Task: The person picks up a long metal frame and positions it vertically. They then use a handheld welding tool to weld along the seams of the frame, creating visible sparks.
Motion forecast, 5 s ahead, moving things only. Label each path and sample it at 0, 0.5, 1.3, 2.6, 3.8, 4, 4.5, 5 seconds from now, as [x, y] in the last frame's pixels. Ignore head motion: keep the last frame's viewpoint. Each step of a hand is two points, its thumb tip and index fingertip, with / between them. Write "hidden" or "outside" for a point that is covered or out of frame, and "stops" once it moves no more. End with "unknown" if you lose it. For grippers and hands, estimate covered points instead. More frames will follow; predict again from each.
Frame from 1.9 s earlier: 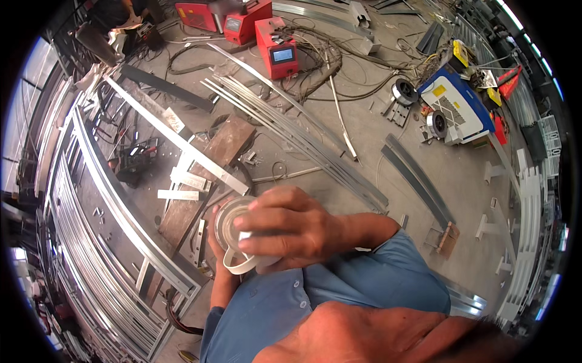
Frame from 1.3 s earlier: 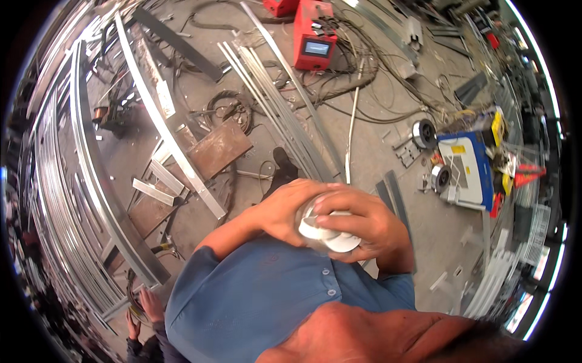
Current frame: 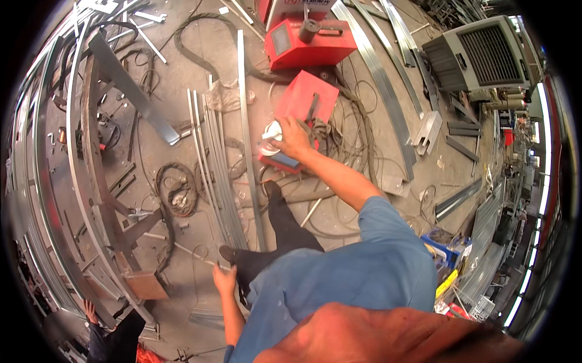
clear bottle with white lid: [273, 137] [301, 107] [293, 106] stops
wooden-handled hammer: hidden hidden hidden hidden [94, 76] [94, 76] [94, 76] [99, 57]
left hand: [233, 267]/[215, 261] [263, 291]/[249, 292] [237, 254]/[227, 257] [136, 48]/[132, 57] [119, 7]/[119, 13] [111, 7]/[109, 15] [101, 67]/[97, 79] [104, 54]/[103, 62]
right hand: [272, 139]/[280, 117] [305, 97]/[317, 86] [280, 81]/[293, 61] outside unknown

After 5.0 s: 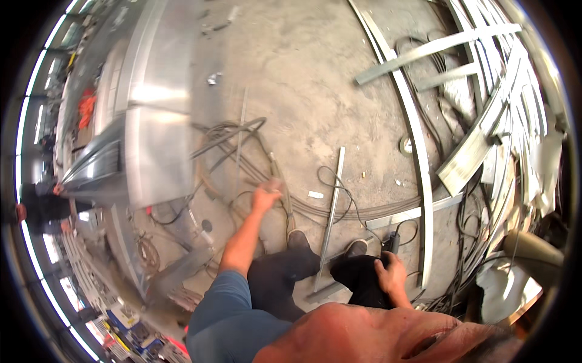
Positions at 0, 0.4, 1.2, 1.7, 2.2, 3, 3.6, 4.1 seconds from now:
wooden-handled hammer: [274, 184] outside [35, 232] [38, 228] [37, 225] [37, 222] stops
left hand: [281, 194]/[269, 185] outside/[117, 362] [41, 233]/[40, 229] [46, 228]/[42, 224] [45, 225]/[41, 221] stops
right hand: [377, 262]/[385, 254] [361, 279]/[371, 265] [382, 174]/[385, 182] [123, 102]/[140, 67] [116, 197]/[110, 145] [118, 196]/[112, 144] [111, 200]/[99, 153] [117, 198]/[102, 151]

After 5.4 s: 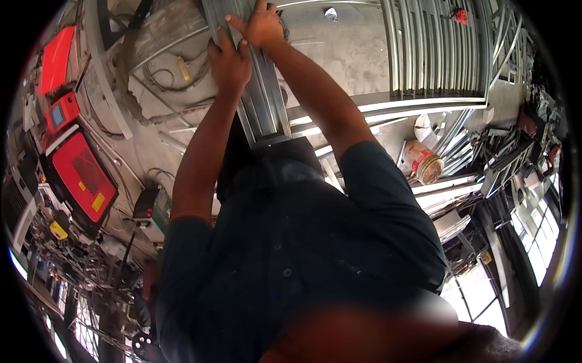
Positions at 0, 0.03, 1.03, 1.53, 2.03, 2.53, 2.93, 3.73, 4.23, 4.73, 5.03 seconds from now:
long galvanized steel tube: [241, 18] [243, 19] [294, 36] [291, 40] outside outside outside outside outside outside outside
left hand: [247, 39]/[220, 25] [246, 41]/[219, 27] [251, 33]/[223, 18] [249, 36]/[224, 24] [258, 51]/[235, 34] [252, 52]/[223, 40] [253, 51]/[219, 42] [252, 52]/[223, 42] [255, 48]/[231, 35] [293, 45]/[274, 23] [302, 54]/[288, 28]
right hand: [226, 22]/outside [227, 20]/outside [231, 2]/outside [228, 1]/outside [226, 8]/outside [224, 12]/outside [224, 11]/outside [226, 11]/outside [211, 7]/outside [203, 26]/[203, 7] [204, 33]/[203, 15]

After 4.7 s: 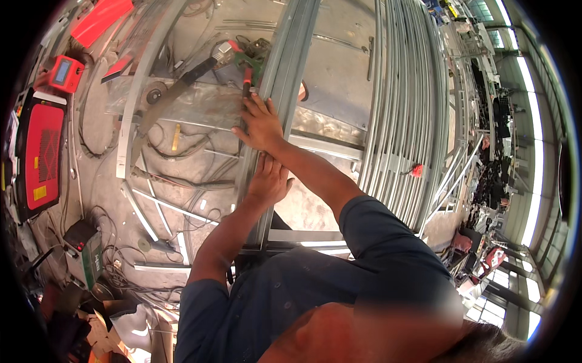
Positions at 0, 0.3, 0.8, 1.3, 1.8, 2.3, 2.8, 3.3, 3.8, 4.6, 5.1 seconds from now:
long galvanized steel tube: [286, 82] [285, 90] [286, 88] [285, 81] [286, 70] [287, 70] [287, 70] [288, 70] [288, 75] [287, 72] [290, 76]
left hand: [289, 181]/[284, 159] [293, 191]/[292, 167] [264, 179]/[256, 159] [248, 178]/[230, 170] stops
right hand: [234, 131]/[241, 112] [232, 137]/[238, 119] [232, 133]/[236, 118] [273, 98]/[298, 86] stops

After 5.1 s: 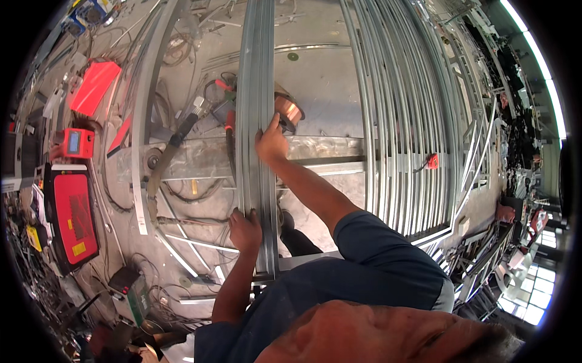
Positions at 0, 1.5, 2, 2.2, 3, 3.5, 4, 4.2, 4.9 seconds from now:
long galvanized steel tube: [266, 109] [264, 112] [264, 112] [264, 111] [264, 112] [264, 123] [262, 165] [266, 164] [259, 150]
left hand: [253, 213]/[237, 209] [261, 214]/[244, 208] [261, 214]/[244, 208] [261, 214]/[244, 208] [260, 214]/[243, 208] [259, 214]/[242, 208] [254, 252]/[238, 238] [249, 281]/[236, 275] [261, 294]/[252, 289]

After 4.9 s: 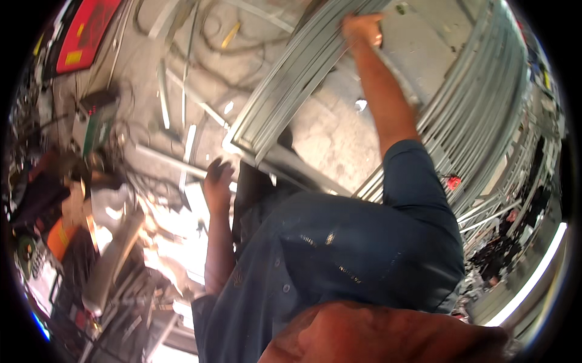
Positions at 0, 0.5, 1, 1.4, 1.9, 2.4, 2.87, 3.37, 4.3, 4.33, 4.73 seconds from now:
long galvanized steel tube: [335, 32] [367, 11] [370, 10] [371, 8] [372, 9] [370, 6] [371, 3] outside outside stops
left hand: [228, 167]/[221, 157] [273, 21]/[270, 11] [329, 12]/[326, 10] outside outside outside unknown
right hand: [351, 15]/[383, 20] [354, 20]/[386, 23] [351, 24]/[384, 27] [352, 26]/[384, 31] [352, 25]/[385, 28] [348, 26]/[381, 28] [353, 19]/[384, 23] outside/[400, 7] outside stops

